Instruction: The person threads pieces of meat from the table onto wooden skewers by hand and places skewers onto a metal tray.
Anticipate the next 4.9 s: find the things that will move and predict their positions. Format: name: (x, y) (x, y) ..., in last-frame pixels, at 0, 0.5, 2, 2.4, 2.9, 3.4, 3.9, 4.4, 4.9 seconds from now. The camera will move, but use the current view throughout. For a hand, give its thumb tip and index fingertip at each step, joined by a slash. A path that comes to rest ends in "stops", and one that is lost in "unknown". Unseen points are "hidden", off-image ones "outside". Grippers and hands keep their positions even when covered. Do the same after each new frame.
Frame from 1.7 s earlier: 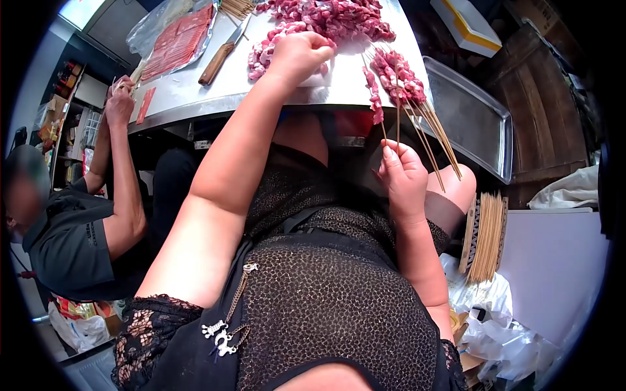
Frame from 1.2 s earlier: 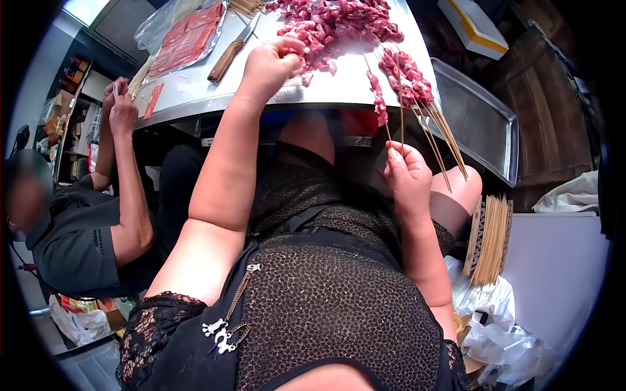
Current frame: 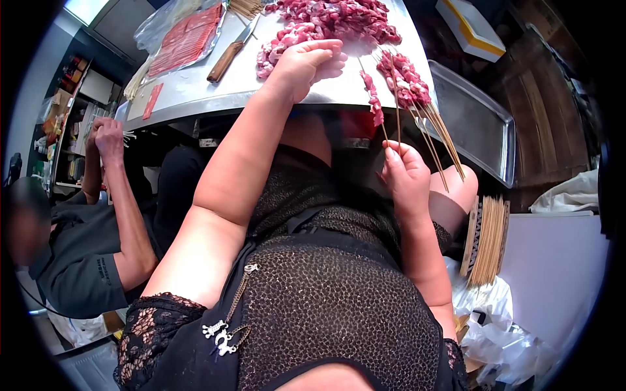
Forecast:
wooden skewer with meat: (375, 102) (362, 107) (364, 102) (340, 104) (413, 57) hidden hidden hidden hidden
wooden skewer: (396, 100) (384, 105) (384, 97) (364, 107) (432, 55) (400, 79) (374, 97) (355, 99) (355, 98)
piece of raw meat: (335, 51) (334, 55) (357, 83) hidden hidden hidden hidden hidden hidden
left hand: (330, 50)/(337, 44) (333, 52)/(337, 46) (348, 69)/(364, 71) (326, 59)/(344, 61) (300, 17)/(315, 18) (327, 68)/(326, 63) (324, 49)/(332, 51) (330, 56)/(331, 54) (337, 63)/(338, 57)
right hand: (388, 151)/(384, 145) (384, 158)/(381, 151) (382, 151)/(377, 146) (373, 157)/(370, 148) (440, 125)/(440, 114) (408, 133)/(405, 127) (387, 143)/(383, 143) (381, 154)/(378, 138) (385, 155)/(381, 140)

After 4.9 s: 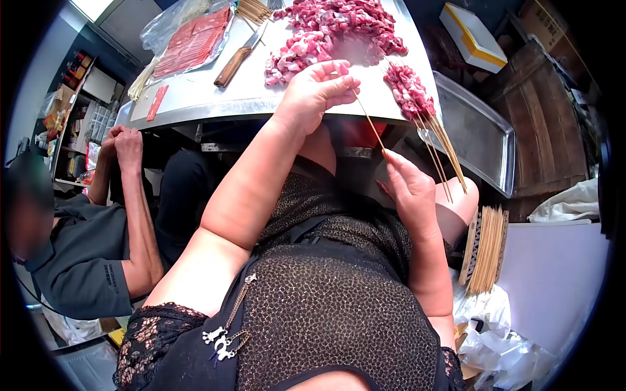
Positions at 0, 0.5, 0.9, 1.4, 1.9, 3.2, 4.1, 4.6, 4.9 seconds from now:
wooden skewer: (364, 109) (362, 112) (365, 113) (370, 114) (367, 112) (358, 118) (365, 110) (370, 123) (360, 120)
piece of raw meat: (342, 72) (345, 72) (344, 74) (348, 74) (344, 72) (349, 85) (351, 81) (357, 102) (348, 100)
left hand: (347, 75)/(348, 68) (346, 71)/(354, 70) (344, 74)/(356, 77) (349, 73)/(361, 76) (343, 72)/(358, 75) (340, 79)/(355, 76) (331, 65)/(349, 66) (348, 85)/(363, 91) (340, 85)/(354, 91)
right hand: (391, 166)/(388, 151) (380, 165)/(372, 152) (387, 167)/(382, 152) (393, 166)/(391, 150) (387, 167)/(380, 153) (372, 167)/(368, 145) (386, 170)/(382, 148) (399, 180)/(395, 158) (385, 174)/(380, 153)

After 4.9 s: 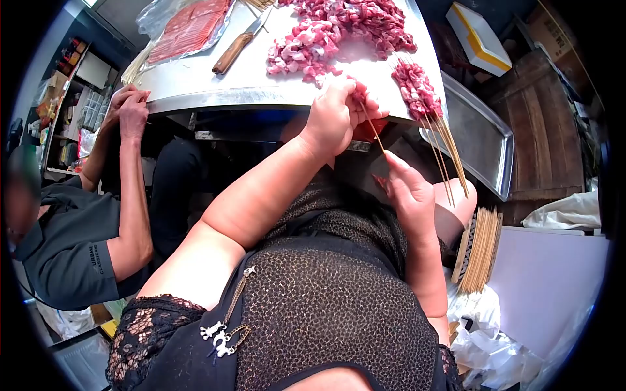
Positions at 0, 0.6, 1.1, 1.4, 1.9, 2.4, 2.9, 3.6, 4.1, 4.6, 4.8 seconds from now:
wooden skewer: (368, 117) (363, 111) (370, 100) (388, 101) (382, 107) (367, 109) (367, 112) (375, 109) (399, 98) (382, 106) (371, 102)
piece of raw meat: (358, 96) (354, 88) (377, 119) (390, 108) (385, 117) (373, 122) (374, 126) (380, 121) (402, 110) (387, 119) (380, 121)
piece of raw meat: hidden hidden hidden hidden hidden (344, 59) (343, 62) (370, 97) (398, 92) (380, 100) (372, 103)
left hand: (351, 80)/(365, 87) (343, 72)/(358, 82) (371, 104)/(383, 112) (375, 94)/(383, 99) (330, 79)/(322, 77) (343, 61)/(356, 62) (345, 59)/(355, 62) (369, 95)/(382, 101) (339, 49)/(340, 47) (348, 41)/(356, 48) (349, 51)/(362, 62)
right hand: (390, 175)/(386, 153) (380, 168)/(379, 146) (383, 158)/(377, 138) (398, 144)/(391, 133) (394, 152)/(387, 143) (383, 155)/(376, 149) (387, 161)/(380, 152) (388, 153)/(382, 144) (407, 144)/(400, 135) (395, 153)/(388, 144) (389, 156)/(383, 147)

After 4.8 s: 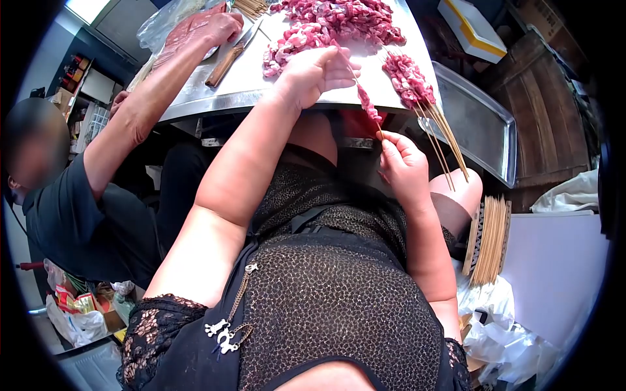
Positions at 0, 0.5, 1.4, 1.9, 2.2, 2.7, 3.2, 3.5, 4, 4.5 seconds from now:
piece of raw meat: (331, 45) (326, 45) (331, 56) (343, 67) (337, 64) (345, 72) (348, 78) (350, 77) (349, 74) hidden
left hand: (336, 48)/(350, 57) (339, 52)/(341, 48) (341, 63)/(344, 55) (341, 62)/(353, 63) (335, 62)/(350, 62) (340, 68)/(355, 69) (339, 68)/(354, 66) (343, 71)/(359, 71) (341, 64)/(360, 61) (344, 65)/(362, 66)
right hand: (384, 144)/(377, 137) (385, 144)/(378, 137) (392, 145)/(387, 135) (393, 149)/(390, 138) (383, 153)/(378, 141) (387, 150)/(382, 138) (386, 150)/(380, 138) (383, 149)/(375, 140) (381, 139)/(371, 133) (383, 156)/(381, 139)

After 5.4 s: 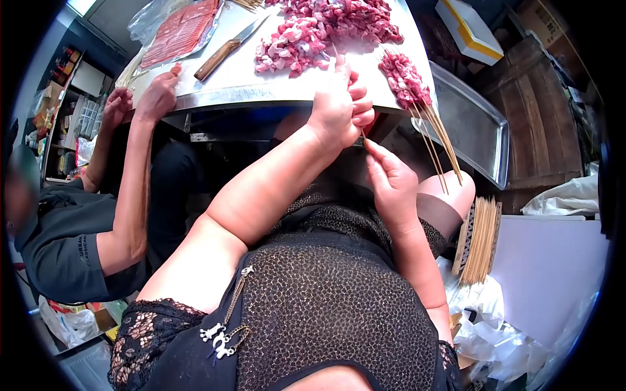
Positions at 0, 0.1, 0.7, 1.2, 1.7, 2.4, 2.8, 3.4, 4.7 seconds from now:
bunch of meat skewers: hidden hidden (419, 96) (479, 109) (452, 122) stops
bunch of bare wooden skewers: hidden hidden hidden hidden hidden hidden (519, 201) (401, 99) (396, 115)
wooden skewer: hidden hidden hidden hidden hidden hidden hidden (375, 93) (364, 109)
left hand: (339, 59)/(358, 77) (338, 56)/(363, 75) (382, 78)/(390, 63) (384, 80)/(389, 56) (387, 82)/(392, 58) (360, 63)/(366, 53) (328, 51)/(325, 48) (327, 36)/(338, 42) (345, 58)/(348, 53)
right hand: (370, 159)/(368, 141) (373, 158)/(371, 140) (424, 136)/(451, 109) (475, 142)/(476, 140) (471, 157)/(476, 153) (474, 255)/(474, 259) (504, 227)/(504, 226) (397, 140)/(391, 132) (387, 156)/(378, 149)

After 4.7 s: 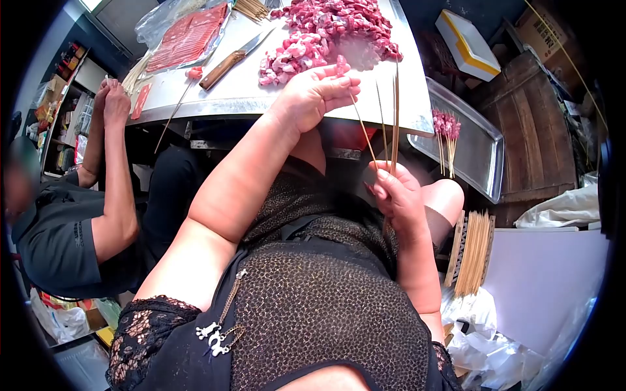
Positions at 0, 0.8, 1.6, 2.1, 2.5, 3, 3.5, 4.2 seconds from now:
bunch of bare wooden skewers: (391, 132) (381, 129) (376, 120) (382, 122) (382, 122) (381, 114) (387, 92) (379, 105)
wooden skewer: (362, 125) (354, 126) (350, 118) (354, 118) (359, 117) (354, 113) (357, 88) (345, 97)
piece of raw meat: (341, 66) (338, 86) (334, 76) (337, 81) (343, 83) (343, 93) (360, 97) (354, 116)
left hand: (345, 76)/(349, 71) (334, 83)/(347, 83) (333, 79)/(346, 74) (324, 67)/(340, 69) (333, 77)/(349, 77) (337, 86)/(353, 84) (346, 90)/(354, 87) (314, 56)/(319, 55)
right hand: (382, 171)/(373, 164) (370, 170)/(365, 162) (363, 161)/(358, 154) (375, 165)/(368, 159) (378, 164)/(373, 156) (370, 156)/(362, 150) (372, 129)/(364, 121) (370, 146)/(362, 140)

